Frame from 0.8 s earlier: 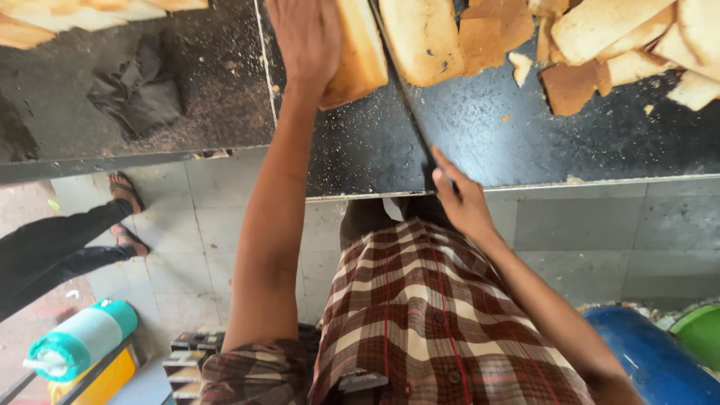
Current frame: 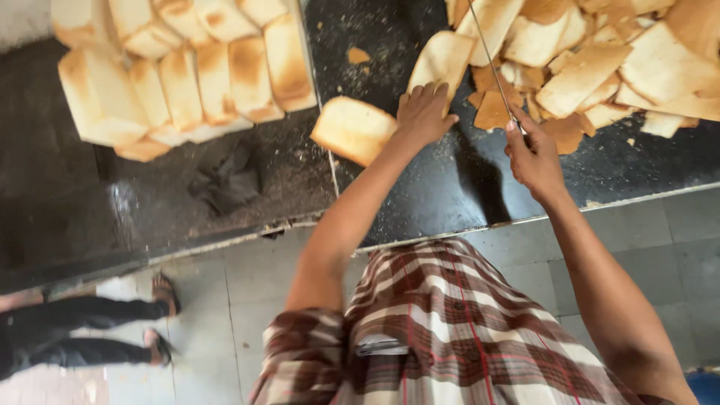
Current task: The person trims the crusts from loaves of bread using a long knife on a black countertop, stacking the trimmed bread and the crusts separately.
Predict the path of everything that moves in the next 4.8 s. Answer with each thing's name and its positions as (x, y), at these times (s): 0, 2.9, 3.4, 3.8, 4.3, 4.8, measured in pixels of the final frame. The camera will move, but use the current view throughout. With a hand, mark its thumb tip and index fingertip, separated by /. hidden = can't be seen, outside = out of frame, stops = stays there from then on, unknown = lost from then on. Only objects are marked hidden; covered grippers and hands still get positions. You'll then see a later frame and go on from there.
long knife with blue handle: (495, 70) (374, 131) (385, 142) (394, 151) (474, 114) (487, 105)
bread loaf: (353, 130) hidden hidden hidden (322, 133) (322, 133)
square bread end slice: hidden hidden (361, 106) (361, 106) (383, 97) (429, 46)
right hand: (508, 129)/(507, 107) (390, 155)/(385, 139) (401, 167)/(398, 152) (427, 195)/(424, 180) (498, 180)/(487, 168) (512, 185)/(505, 169)

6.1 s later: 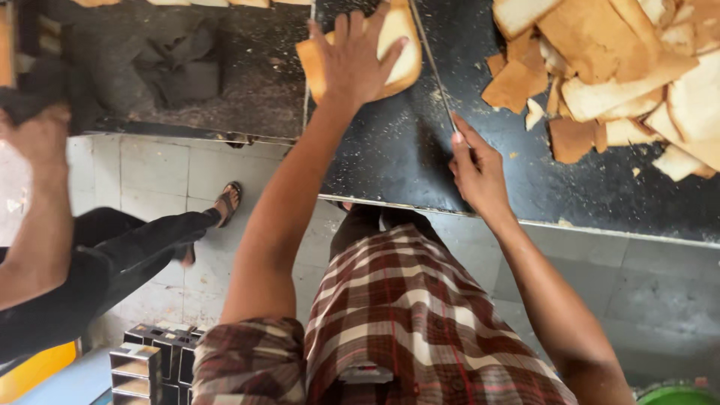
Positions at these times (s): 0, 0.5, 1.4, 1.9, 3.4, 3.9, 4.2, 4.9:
long knife with blue handle: (435, 73) (436, 92) (439, 76) (439, 102) (561, 59) outside outside (477, 44)
bread loaf: (362, 54) (355, 65) hidden hidden (346, 61) (344, 73) (389, 60) (404, 54)
square bread end slice: hidden hidden hidden (426, 53) (461, 53) (519, 78) stops
left hand: (402, 43)/(385, 3) (397, 28)/(385, 17) unknown
right hand: (455, 136)/(452, 116) (447, 131)/(445, 110) (448, 112)/(447, 93) (451, 140)/(450, 123) (562, 163)/(572, 132) (496, 141)/(501, 106) (476, 133)/(474, 106) (480, 152)/(499, 115)

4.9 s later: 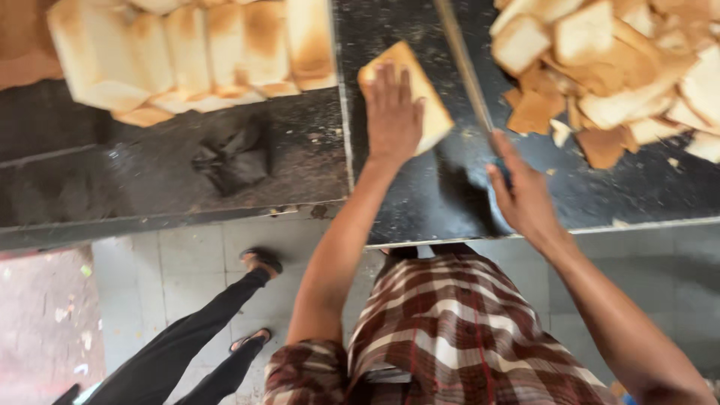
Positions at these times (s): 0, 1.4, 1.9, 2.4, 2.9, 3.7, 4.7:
long knife with blue handle: (469, 79) (431, 104) (434, 122) (437, 121) (435, 129) (437, 96) (432, 110)
bread loaf: (406, 98) (378, 114) (376, 117) (381, 117) (378, 117) (376, 109) (374, 113)
ragged golden crust strip: hidden (430, 86) (430, 86) (447, 88) (510, 57) stops
left hand: (422, 101)/(402, 71) (401, 80)/(388, 49) (400, 78)/(387, 52) (401, 76)/(389, 56) (401, 78)/(389, 58) (402, 77)/(388, 45) (399, 78)/(386, 50)
right hand: (491, 167)/(501, 133) (468, 185)/(465, 149) (469, 191)/(467, 156) (475, 188)/(471, 154) (473, 203)/(471, 171) (475, 177)/(472, 146) (469, 184)/(463, 158)

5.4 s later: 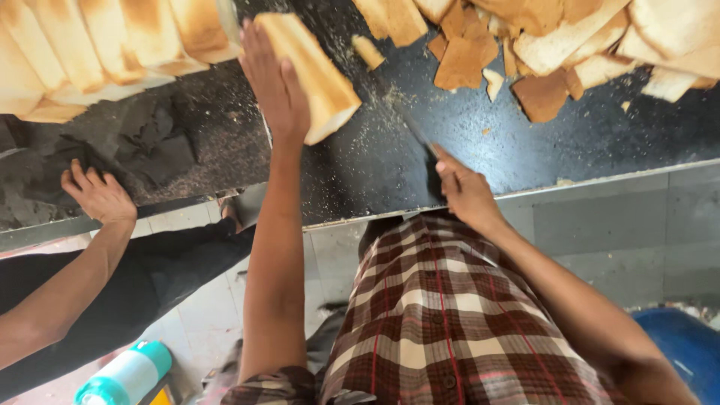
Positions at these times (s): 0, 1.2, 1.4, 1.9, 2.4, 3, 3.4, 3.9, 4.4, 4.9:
long knife with blue handle: (399, 107) (337, 65) (336, 67) (329, 64) (331, 63) (346, 91) (368, 103) (320, 76) (317, 56) (328, 67)
bread loaf: (306, 77) (320, 72) (320, 75) (311, 78) (309, 76) (306, 84) (309, 78) (310, 82) (315, 74) (309, 79)
broad golden crust slice: hidden hidden hidden (332, 61) (332, 61) (337, 62) outside stops
left hand: (285, 61)/(257, 26) (315, 51)/(290, 16) (313, 54)/(293, 20) (303, 56)/(284, 20) (301, 52)/(281, 20) (300, 55)/(281, 25) (296, 58)/(277, 28) (291, 68)/(268, 40) (297, 56)/(277, 26) (297, 59)/(275, 31)
right hand: (436, 179)/(430, 154) (401, 171)/(394, 128) (400, 170)/(393, 127) (385, 143)/(376, 106) (386, 141)/(377, 109) (398, 148)/(387, 125) (429, 179)/(419, 154) (398, 164)/(390, 136) (396, 143)/(385, 117) (396, 141)/(386, 120)

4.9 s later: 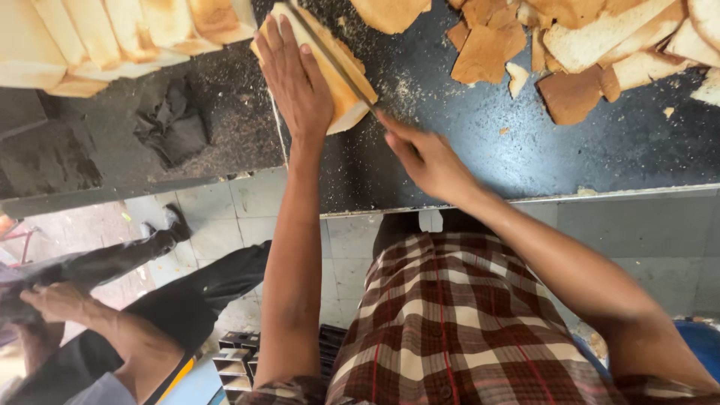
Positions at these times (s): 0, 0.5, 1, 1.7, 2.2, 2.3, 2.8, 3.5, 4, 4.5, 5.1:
long knife with blue handle: (332, 62) (354, 85) (363, 82) (390, 30) (333, 36) (324, 33) (317, 21) (353, 77) (343, 77) (354, 87) (363, 89)
bread loaf: (315, 70) (310, 69) (315, 72) (303, 86) (327, 53) (313, 59) (301, 62) (317, 59) (317, 68) (315, 67) (311, 72)
broad golden crust slice: (390, 12) (390, 12) (390, 12) outside hidden hidden hidden hidden hidden hidden hidden
thin golden crust slice: (347, 62) (347, 62) (357, 53) outside (414, 13) stops
left hand: (302, 49)/(280, 17) (299, 54)/(279, 21) (302, 55)/(281, 23) (293, 91)/(258, 76) (330, 46)/(287, 17) (331, 42)/(290, 9) (332, 46)/(305, 11) (325, 45)/(295, 19) (314, 44)/(287, 7) stops
right hand: (399, 145)/(392, 120) (408, 153)/(400, 128) (414, 152)/(404, 129) (428, 135)/(435, 97) (403, 151)/(406, 122) (398, 147)/(404, 118) (396, 142)/(401, 111) (397, 157)/(392, 120) (403, 173)/(394, 126) (417, 190)/(409, 146) (412, 166)/(402, 127)

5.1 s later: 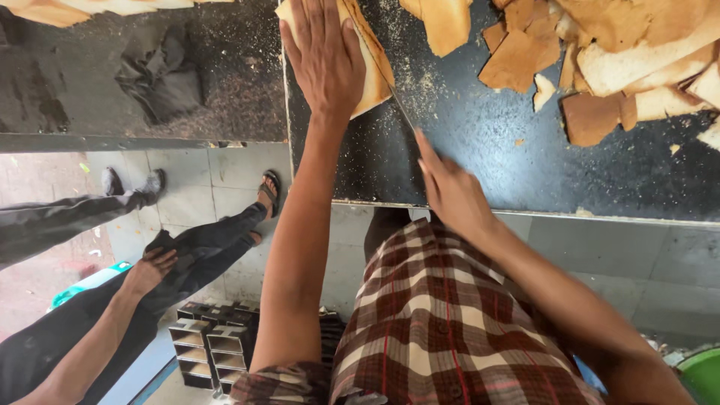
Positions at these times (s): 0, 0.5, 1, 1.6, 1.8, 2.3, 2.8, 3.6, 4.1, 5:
long knife with blue handle: (388, 84) (399, 101) (399, 69) (389, 61) (400, 44) (444, 40) (450, 22) (398, 61) (388, 49) (376, 65)
bread loaf: (334, 56) (333, 60) (313, 82) (366, 71) (365, 75) (365, 78) (337, 62) (356, 40) (347, 40) (347, 71)
oval pale crust slice: (374, 45) (397, 38) (422, 21) stops
left hand: (346, 27)/outside (347, 29)/outside (307, 86)/(279, 50) (363, 72)/(344, 20) (363, 73)/(344, 19) (368, 116)/(319, 60) (373, 128)/(350, 80) (368, 22)/outside (355, 40)/outside (349, 69)/(329, 13)
right hand: (422, 170)/(422, 129) (441, 192)/(441, 156) (474, 191)/(474, 156) (459, 173)/(450, 140) (448, 147)/(441, 115) (473, 182)/(481, 150) (477, 170)/(487, 134) (415, 169)/(424, 131) (429, 175)/(433, 135) (455, 188)/(448, 154)

